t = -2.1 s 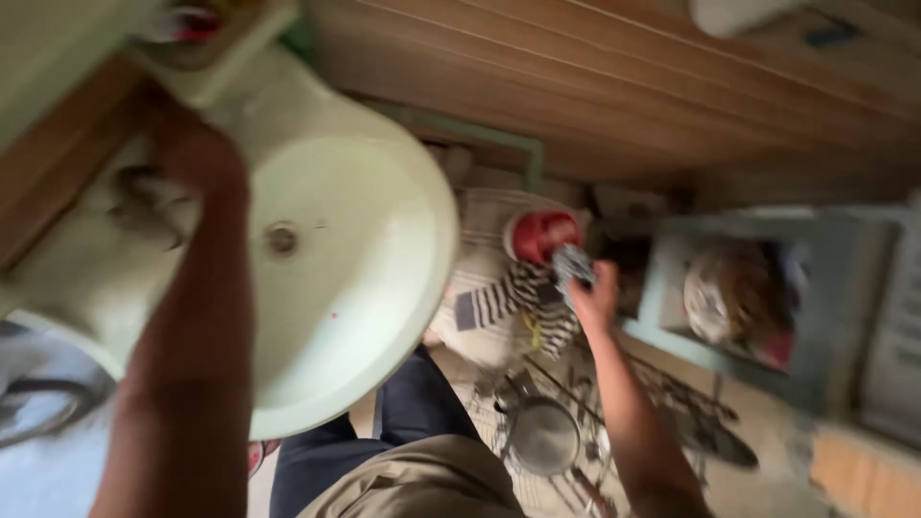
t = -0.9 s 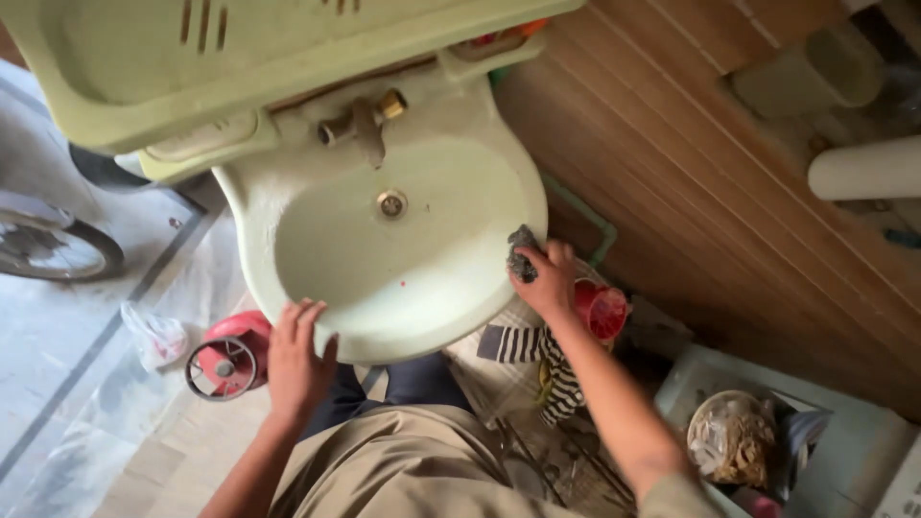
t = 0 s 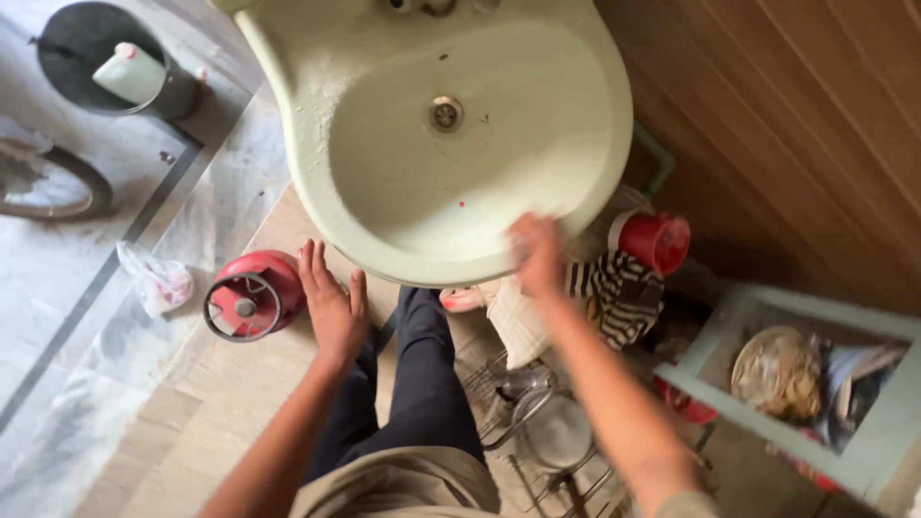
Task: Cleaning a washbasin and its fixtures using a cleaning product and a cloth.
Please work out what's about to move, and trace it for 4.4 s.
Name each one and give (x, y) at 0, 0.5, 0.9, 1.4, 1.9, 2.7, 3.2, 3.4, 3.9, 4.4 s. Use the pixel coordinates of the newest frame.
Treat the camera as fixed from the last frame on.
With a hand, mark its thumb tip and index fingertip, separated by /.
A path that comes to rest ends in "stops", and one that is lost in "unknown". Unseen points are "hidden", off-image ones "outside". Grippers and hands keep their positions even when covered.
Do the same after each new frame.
small grey scrubbing cloth: (521, 248) (465, 268) (418, 284) (358, 306) (277, 140) (297, 198) (275, 121) (339, 133) (305, 153) (232, 98)
left hand: (360, 273)/(319, 245) (316, 260)/(289, 240) (314, 259)/(301, 234) (257, 288)/(281, 258) (315, 277)/(339, 249) (273, 227)/(272, 222) (269, 178)/(265, 170) (255, 176)/(250, 170) (253, 172)/(244, 167) (245, 171)/(237, 164)
right hand: (514, 243)/(516, 232) (477, 260)/(477, 236) (457, 256)/(457, 241) (363, 324)/(336, 308) (267, 150)/(244, 138) (298, 198)/(273, 181) (280, 136)/(262, 112) (329, 136)/(314, 109) (305, 151)/(290, 134) (206, 53)/(232, 32)

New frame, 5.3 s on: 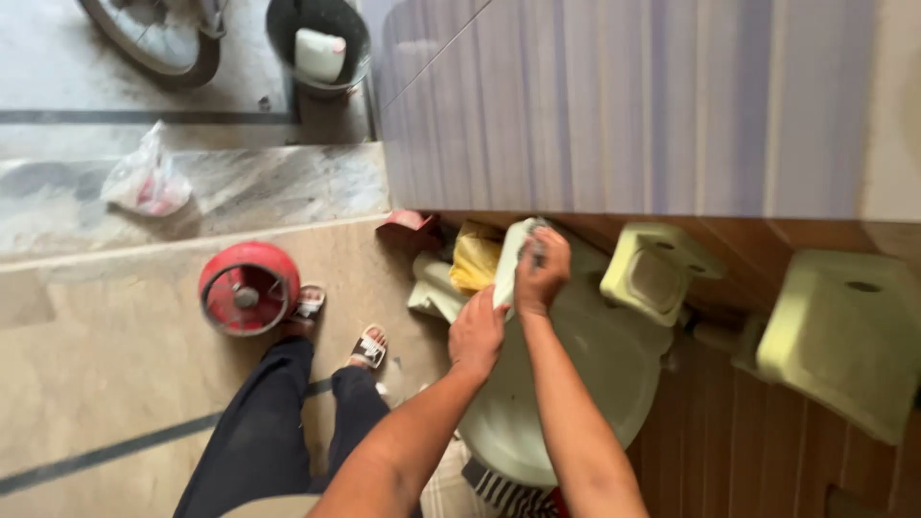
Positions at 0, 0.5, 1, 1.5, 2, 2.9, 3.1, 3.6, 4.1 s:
small grey scrubbing cloth: (537, 246) (502, 286) (451, 341) (488, 305) (475, 325) (482, 326) (462, 356) (471, 417) (472, 330)
left hand: (503, 304)/(489, 285) (496, 368)/(447, 324) (470, 381)/(429, 342) (474, 382)/(429, 338) (479, 372)/(428, 323) (453, 398)/(451, 334) (391, 375)/(410, 326) (524, 326)/(510, 274) (530, 329)/(518, 281)
right hand: (539, 239)/(549, 235) (502, 292)/(492, 277) (463, 331)/(453, 317) (464, 310)/(471, 306) (484, 347)/(475, 295) (477, 335)/(480, 323) (447, 367)/(459, 353) (487, 424)/(495, 403) (474, 346)/(485, 329)

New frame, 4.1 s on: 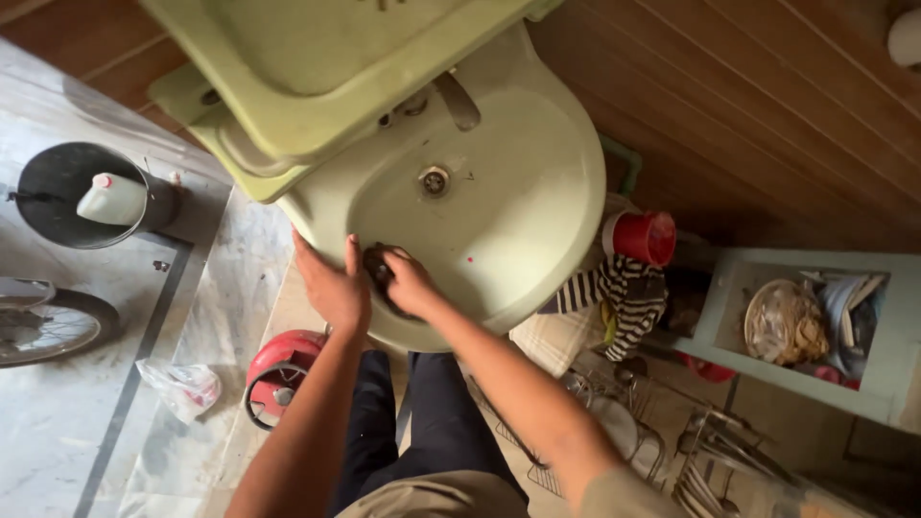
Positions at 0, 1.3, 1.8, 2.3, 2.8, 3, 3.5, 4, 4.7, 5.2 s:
small grey scrubbing cloth: (380, 272) (370, 260) (375, 269) (478, 231) (399, 202) (493, 142) (410, 276) (431, 152) (367, 244) (479, 152)
left hand: (351, 241)/(288, 234) (352, 227)/(291, 220) (344, 234)/(296, 224) (335, 236)/(295, 225) (343, 240)/(301, 231) (341, 240)/(300, 233) (348, 241)/(306, 232) (352, 252)/(310, 242) (347, 264)/(303, 254) (345, 258)/(298, 250)
right hand: (397, 277)/(388, 258) (393, 256)/(383, 237) (388, 259)/(381, 247) (474, 243)/(466, 236) (402, 204)/(405, 183) (486, 153)/(490, 133) (411, 274)/(403, 257) (438, 155)/(443, 149) (373, 243)/(384, 222) (474, 158)/(484, 140)

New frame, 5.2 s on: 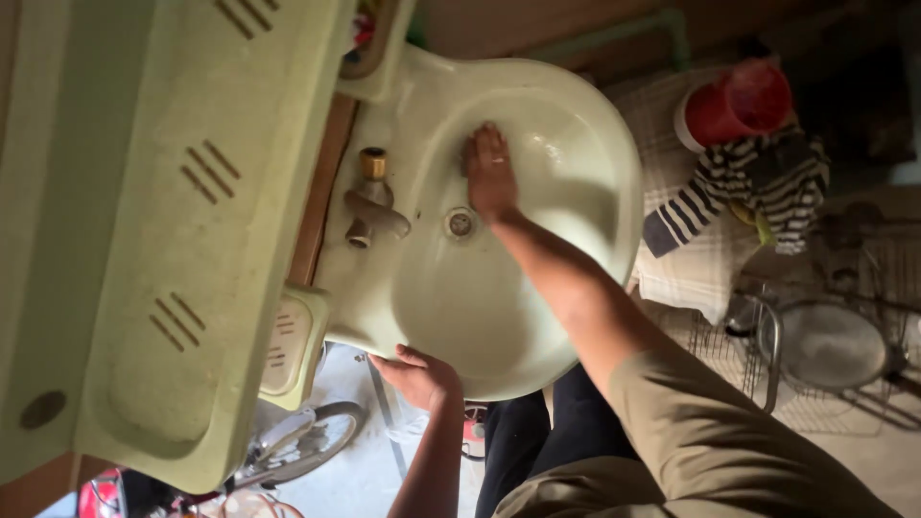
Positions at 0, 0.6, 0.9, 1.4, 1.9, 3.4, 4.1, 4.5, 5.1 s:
small grey scrubbing cloth: (475, 151) (505, 113) (455, 180) (474, 126) (526, 146) (577, 98) (438, 27) (424, 57) (421, 74)
left hand: (397, 343)/(367, 350) (378, 327)/(347, 334) (370, 323)/(340, 329) (371, 324)/(343, 331) (369, 328)/(341, 337) (447, 329)/(374, 341) (455, 353)/(390, 332) (458, 352)/(386, 337) (464, 356)/(380, 318)
right hand: (473, 161)/(473, 135) (515, 136)/(497, 119) (462, 182)/(448, 163) (495, 143)/(473, 137) (534, 171)/(529, 172) (593, 113)/(573, 87) (447, 45)/(437, 8) (431, 82)/(409, 62) (427, 96)/(405, 74)

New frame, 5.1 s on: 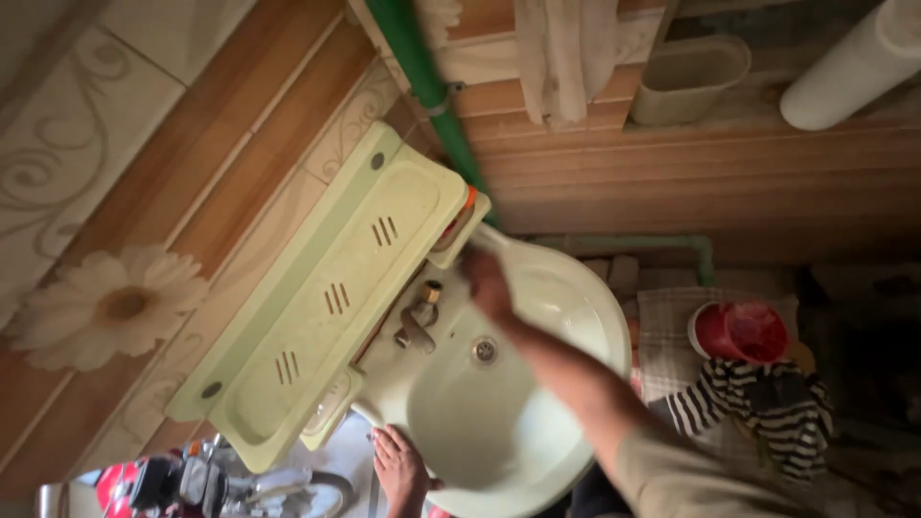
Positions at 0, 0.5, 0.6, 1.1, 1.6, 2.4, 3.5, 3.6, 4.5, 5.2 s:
small grey scrubbing cloth: (471, 260) (467, 274) (460, 284) (425, 332) (392, 378) hidden (454, 389) (481, 374) (440, 324) (428, 299)
left hand: (437, 481)/(383, 422) (449, 482)/(387, 417) (449, 486)/(388, 415) (450, 478)/(387, 414) (440, 479)/(382, 407) (455, 464)/(383, 437) (437, 473)/(376, 453) (436, 468)/(379, 444) (466, 347)/(457, 322) (431, 323)/(425, 307)
right hand: (471, 274)/(460, 258) (475, 285)/(461, 269) (471, 304)/(450, 287) (464, 306)/(447, 295) (404, 382)/(391, 370) (367, 389)/(359, 378) (445, 369)/(438, 355) (479, 350)/(474, 345) (424, 316)/(427, 286) (420, 301)/(423, 283)

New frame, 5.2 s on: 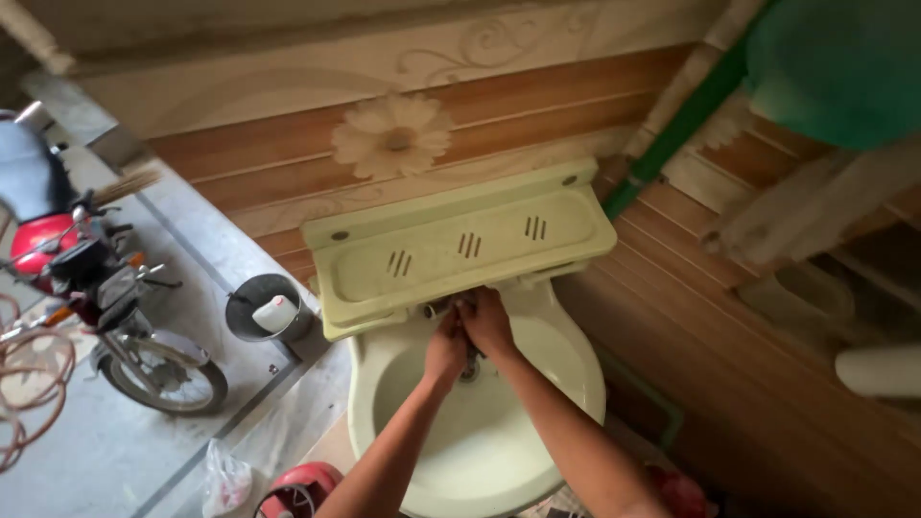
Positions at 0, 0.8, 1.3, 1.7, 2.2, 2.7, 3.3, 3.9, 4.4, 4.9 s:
small grey scrubbing cloth: (466, 305) (494, 338) (497, 316) (500, 301) hidden hidden (528, 307) (485, 317) (495, 315) (489, 305)
left hand: (460, 324)/(459, 309) (477, 316)/(463, 295) (474, 296)/(467, 295) (476, 292)/(466, 283) (470, 288)/(462, 291) (483, 304)/(472, 290) (478, 314)/(485, 299) stops
right hand: (461, 303)/(469, 291) (503, 316)/(501, 316) (467, 284)/(476, 280) (476, 297)/(482, 290) (447, 334)/(460, 326) (459, 351)/(460, 342) (528, 306)/(537, 298) (494, 315)/(502, 298) (493, 298)/(504, 282) (511, 293)/(522, 272)

